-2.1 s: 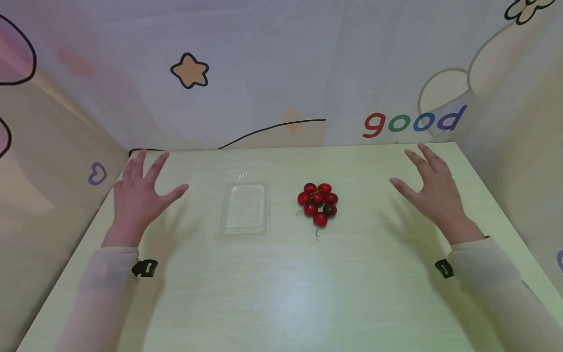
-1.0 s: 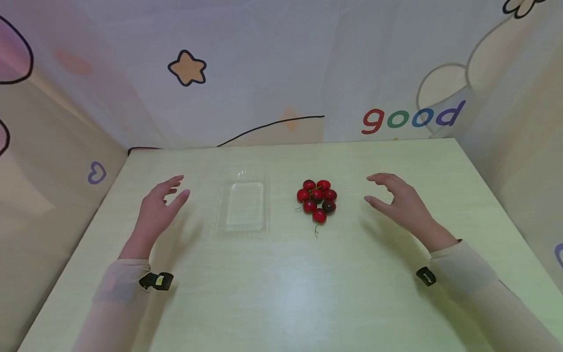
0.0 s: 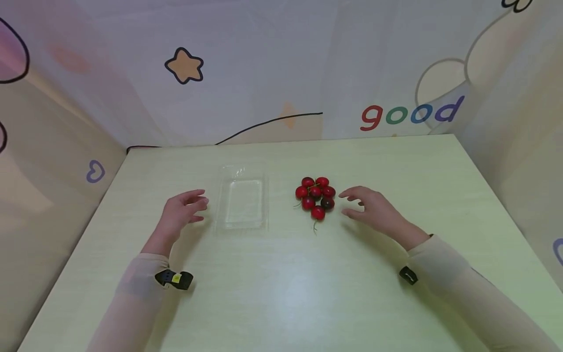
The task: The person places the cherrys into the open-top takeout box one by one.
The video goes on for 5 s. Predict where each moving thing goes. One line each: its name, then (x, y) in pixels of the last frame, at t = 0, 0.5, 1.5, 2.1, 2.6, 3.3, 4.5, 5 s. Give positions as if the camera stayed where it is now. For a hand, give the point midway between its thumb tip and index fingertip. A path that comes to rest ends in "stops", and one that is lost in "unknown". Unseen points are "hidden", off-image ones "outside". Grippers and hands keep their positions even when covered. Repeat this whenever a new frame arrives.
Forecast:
dark red cherry: (327, 203) (327, 203) (327, 203) (327, 204) (327, 206) (332, 206) (333, 197) (313, 192)
right hand: (339, 202) (335, 200) (331, 202) (327, 204) (327, 206) (330, 207) (330, 197) (312, 193)

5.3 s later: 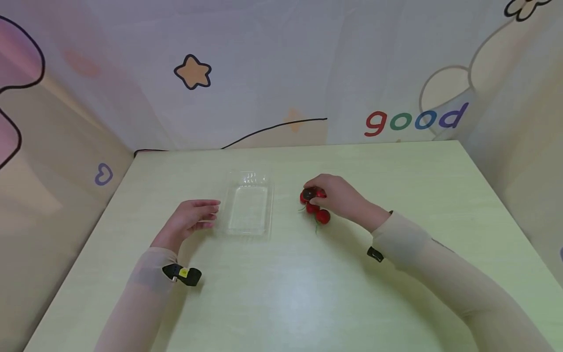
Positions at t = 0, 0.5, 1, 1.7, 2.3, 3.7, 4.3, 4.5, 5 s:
dark red cherry: (309, 194) (296, 188) (281, 188) (259, 196) (245, 203) (236, 219) (233, 223) stops
right hand: (310, 194) (297, 190) (284, 189) (264, 196) (251, 203) (243, 218) (240, 220) stops

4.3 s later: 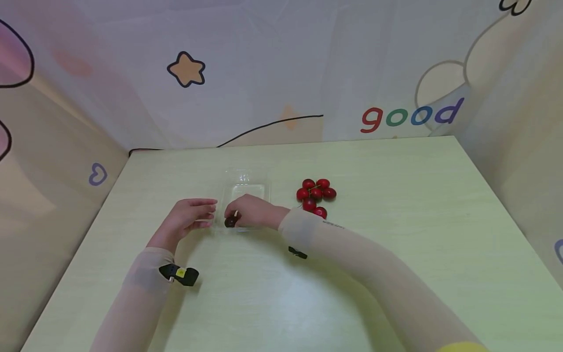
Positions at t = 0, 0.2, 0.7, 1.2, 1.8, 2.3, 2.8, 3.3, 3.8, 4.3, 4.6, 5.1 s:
right hand: (236, 219) (235, 219) (234, 221) (234, 220) (236, 217) (239, 209) (256, 201) (278, 196) (295, 197) (307, 207) (310, 210) (316, 215)

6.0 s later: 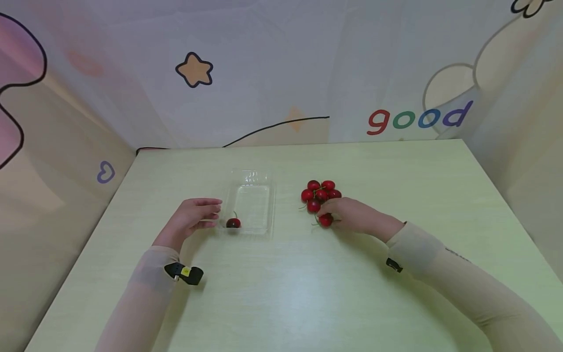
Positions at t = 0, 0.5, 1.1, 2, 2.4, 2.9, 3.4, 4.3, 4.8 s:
red cherry: (325, 220) (325, 221) (323, 221) (309, 209) (299, 208) (285, 206) (274, 204) (257, 204) (249, 207)
right hand: (324, 220) (324, 220) (322, 220) (310, 211) (301, 208) (288, 206) (277, 203) (261, 205) (254, 208)

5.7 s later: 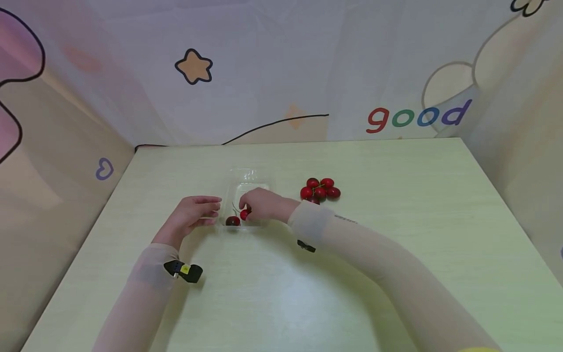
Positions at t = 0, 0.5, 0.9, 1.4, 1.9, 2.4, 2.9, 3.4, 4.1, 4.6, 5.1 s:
right hand: (250, 214) (251, 218) (250, 217) (253, 220) (249, 218) (247, 216) (247, 219) (249, 218) (248, 217) (253, 208) (276, 197)

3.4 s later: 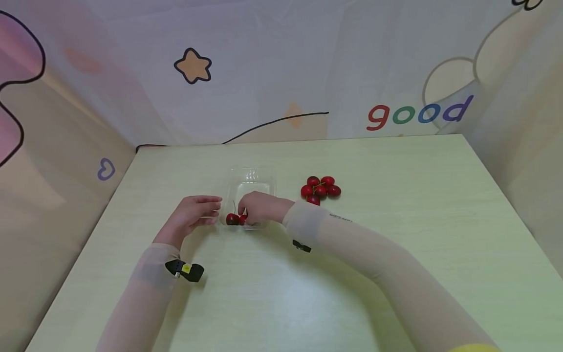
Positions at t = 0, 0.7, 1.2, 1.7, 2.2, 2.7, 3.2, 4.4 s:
right hand: (250, 217) (249, 216) (253, 207) (276, 196) (303, 188) (320, 188) (331, 192) (333, 193)

